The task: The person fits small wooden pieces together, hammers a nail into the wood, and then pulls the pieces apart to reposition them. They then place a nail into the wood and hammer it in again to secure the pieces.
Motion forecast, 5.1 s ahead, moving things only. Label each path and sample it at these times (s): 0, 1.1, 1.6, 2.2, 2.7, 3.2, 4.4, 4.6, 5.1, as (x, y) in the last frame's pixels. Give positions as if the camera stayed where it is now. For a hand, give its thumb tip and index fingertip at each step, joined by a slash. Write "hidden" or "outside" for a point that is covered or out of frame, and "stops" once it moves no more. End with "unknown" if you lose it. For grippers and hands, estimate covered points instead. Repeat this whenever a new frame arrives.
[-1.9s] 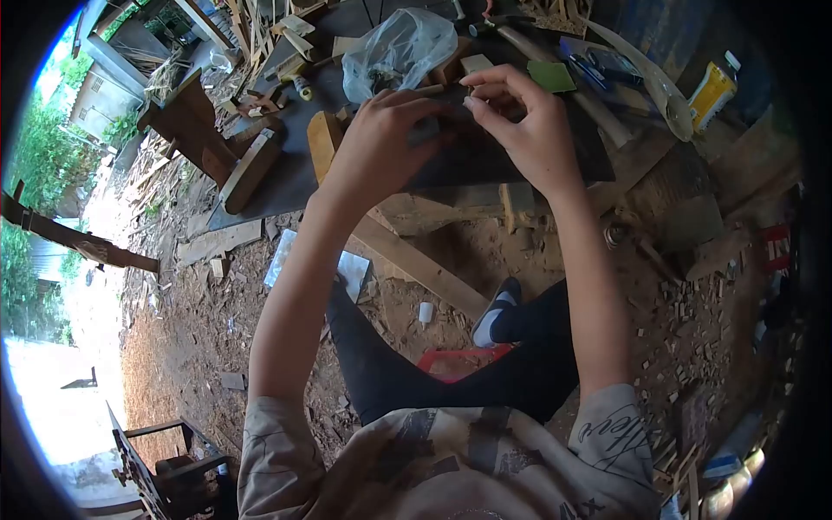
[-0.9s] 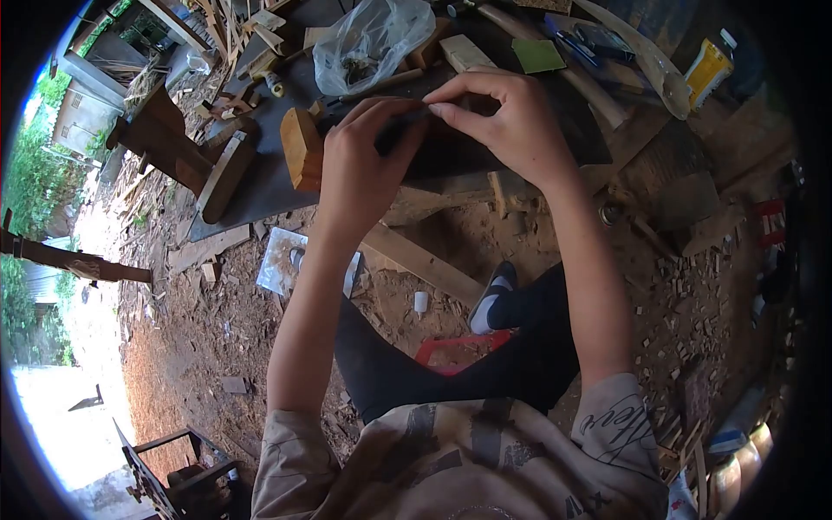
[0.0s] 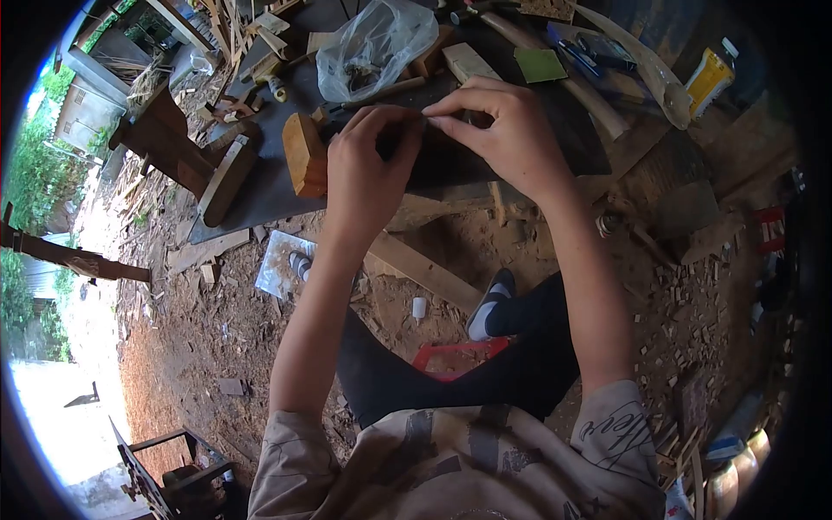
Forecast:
claw hammer with wooden handle: (546, 60) (546, 60) (517, 45) (565, 35) (514, 124) (520, 104) (522, 112) (530, 90) (541, 68)
small flat dark wooden piece: hidden (430, 135) (418, 141) (411, 141) (413, 143) (416, 144) (418, 138) stops
left hand: (414, 129)/(410, 115) (422, 131)/(415, 122) (423, 131)/(417, 125) (422, 133)/(414, 127) (421, 133)/(414, 131) (423, 132)/(415, 126) (436, 146)/(403, 101) (438, 146)/(403, 103) (439, 144)/(390, 94)
right hand: (438, 121)/(437, 109) (526, 72)/(521, 57) (574, 87)/(558, 88) (541, 105)/(538, 57) (553, 177)/(567, 136) (556, 159)/(570, 116) (559, 161)/(570, 121) (563, 148)/(574, 105) (570, 130)/(582, 83)

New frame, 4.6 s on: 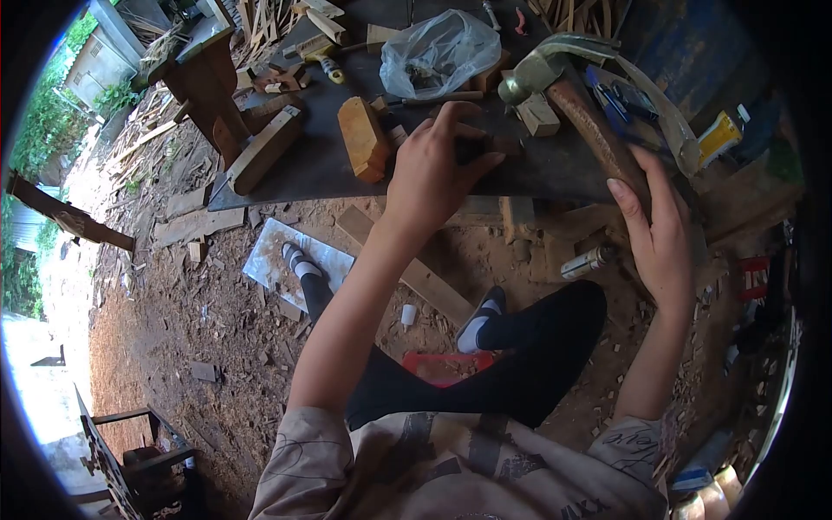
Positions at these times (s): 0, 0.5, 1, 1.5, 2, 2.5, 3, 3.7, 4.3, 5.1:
claw hammer with wooden handle: (595, 130) (609, 115) (626, 96) (624, 101) (626, 105) (620, 105) (593, 120) (574, 127) (596, 121) (620, 108)
right hand: (616, 181)/(624, 149) (625, 169)/(635, 133) (635, 155)/(638, 123) (629, 160)/(633, 127) (630, 165)/(635, 132) (625, 165)/(631, 133) (614, 175)/(619, 139) (603, 177)/(612, 140) (619, 177)/(629, 142) (640, 167)/(640, 140)

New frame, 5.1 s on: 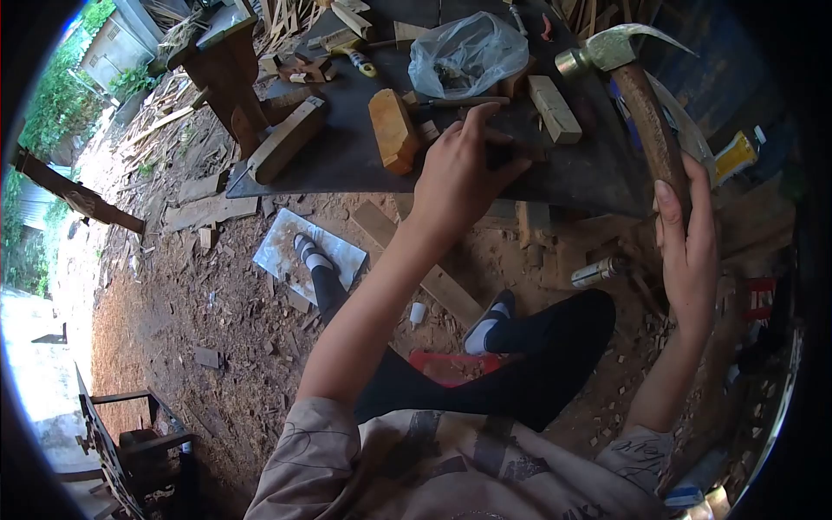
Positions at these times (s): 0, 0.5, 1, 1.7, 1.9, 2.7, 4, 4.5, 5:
claw hammer with wooden handle: (647, 123) (609, 157) (593, 157) (580, 157) (579, 142) (570, 147) (596, 152) stops
orange wooden block with rounded end: (394, 131) (394, 131) (394, 131) (394, 131) (394, 131) (394, 131) (403, 125) (441, 127) (451, 123)
left hand: (523, 163)/(501, 106) (521, 164)/(501, 106) (527, 165)/(505, 114) (239, 130)/(191, 127) (247, 132)/(221, 119) (263, 115)/(257, 100) (419, 161)/(406, 108) (447, 181)/(452, 123) (457, 171)/(465, 118)
right hand: (663, 184)/(664, 157) (623, 203)/(627, 180) (611, 201)/(618, 177) (606, 197)/(609, 175) (610, 180)/(607, 169) (597, 173)/(597, 164) (607, 183)/(601, 157) stops

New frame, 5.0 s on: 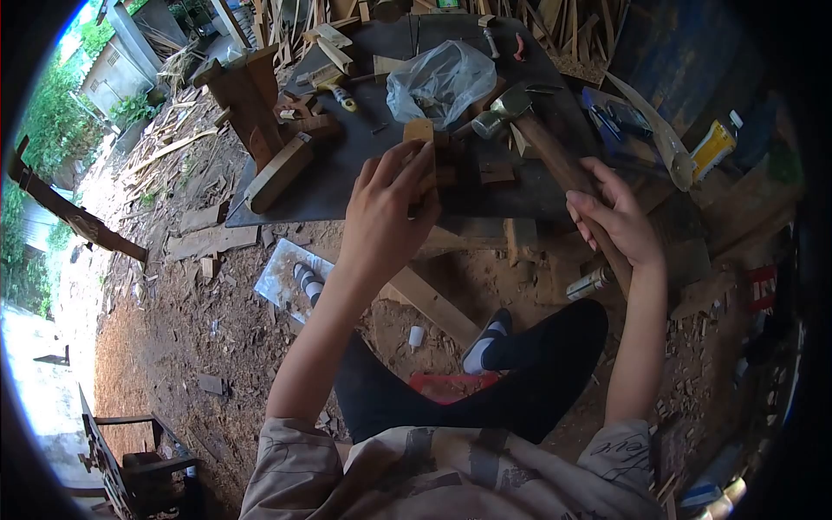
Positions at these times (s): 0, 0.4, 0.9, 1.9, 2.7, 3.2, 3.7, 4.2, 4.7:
claw hammer with wooden handle: (559, 161) (556, 160) (558, 159) (563, 156) (566, 158) (565, 153) (564, 159) (565, 129) (575, 126)
orange wooden block with rounded end: (420, 151) (418, 143) (403, 149) stops
small flat dark wooden piece: (497, 172) (497, 172) (469, 164) (402, 150) (427, 159) stops
left hand: (428, 194)/(431, 145) (452, 193)/(451, 150) (491, 183)/(488, 136) (392, 174)/(373, 145) (410, 178)/(406, 151) (410, 173)/(411, 151) (413, 172)/(405, 139) (417, 171)/(388, 133) (418, 171)/(389, 136)
right hand: (569, 194)/(565, 170) (569, 193)/(566, 171) (570, 192)/(566, 171) (573, 188)/(569, 163) (571, 181)/(572, 159) (571, 180)/(572, 157) (568, 182)/(570, 162) (563, 174)/(578, 121) (566, 183)/(585, 127)

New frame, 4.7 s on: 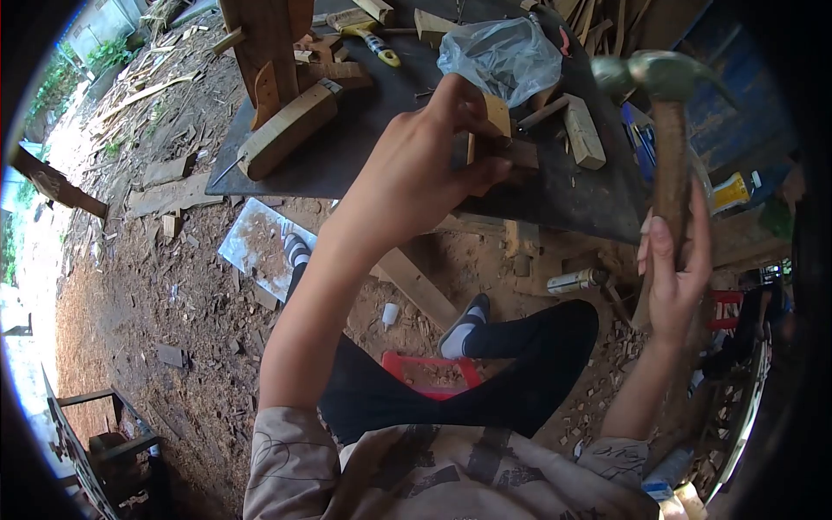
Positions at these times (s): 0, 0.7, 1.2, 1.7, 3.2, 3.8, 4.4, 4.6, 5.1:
claw hammer with wooden handle: (671, 169) (665, 177) (595, 197) (620, 205) (603, 219) (625, 184) (672, 168) (681, 171) (692, 176)
orange wooden block with rounded end: (493, 129) (493, 129) (493, 129) (493, 129) (503, 151) (489, 151) stops
left hand: (505, 165)/(477, 112) (508, 170)/(475, 115) (506, 169)/(476, 122) (504, 169)/(482, 122) (517, 191)/(464, 117) (489, 174)/(447, 141) stops
right hand: (653, 222)/(675, 171) (655, 225)/(678, 173) (595, 242)/(613, 192) (609, 251)/(636, 205) (592, 267)/(619, 223) (612, 233)/(644, 187) (647, 224)/(676, 179) (652, 226)/(679, 184) (654, 230)/(685, 183)

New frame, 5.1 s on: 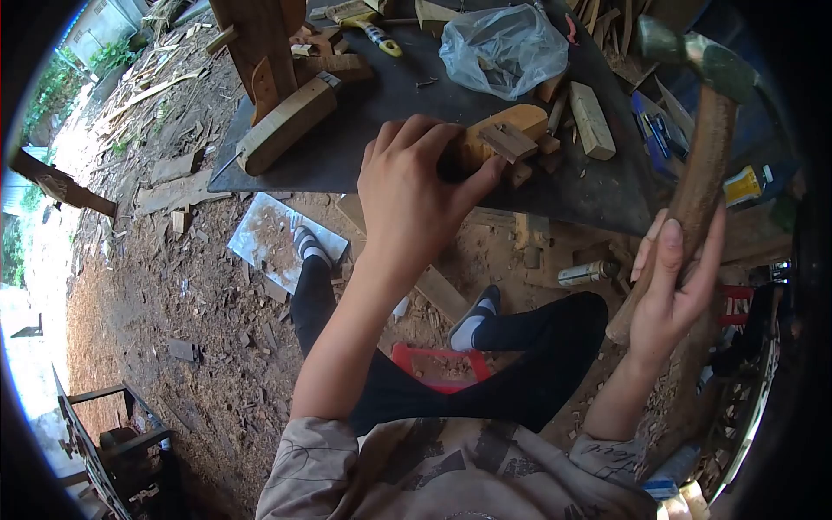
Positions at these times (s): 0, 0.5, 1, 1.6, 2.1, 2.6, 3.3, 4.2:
claw hammer with wooden handle: (705, 169) (703, 183) (694, 187) (590, 188) (581, 183) (594, 172) (620, 151) (649, 176)
orange wooden block with rounded end: (491, 139) (492, 140) (489, 139) (483, 142) (481, 143) (486, 142) (491, 138) (533, 117)
small flat dark wooden piece: (508, 142) (510, 143) (509, 142) (508, 143) (509, 143) (509, 146) (510, 143) (530, 143)
left hand: (493, 165)/(452, 132) (493, 165)/(453, 130) (490, 165)/(454, 133) (488, 164)/(452, 132) (488, 164)/(452, 132) (489, 164)/(452, 131) (489, 164)/(451, 132) (495, 156)/(512, 101)
right hand: (665, 226)/(697, 176) (647, 233)/(682, 188) (643, 243)/(675, 203) (585, 238)/(615, 183) (584, 235)/(607, 174) (610, 219)/(627, 156) (625, 203)/(642, 151) (553, 180)/(576, 142)

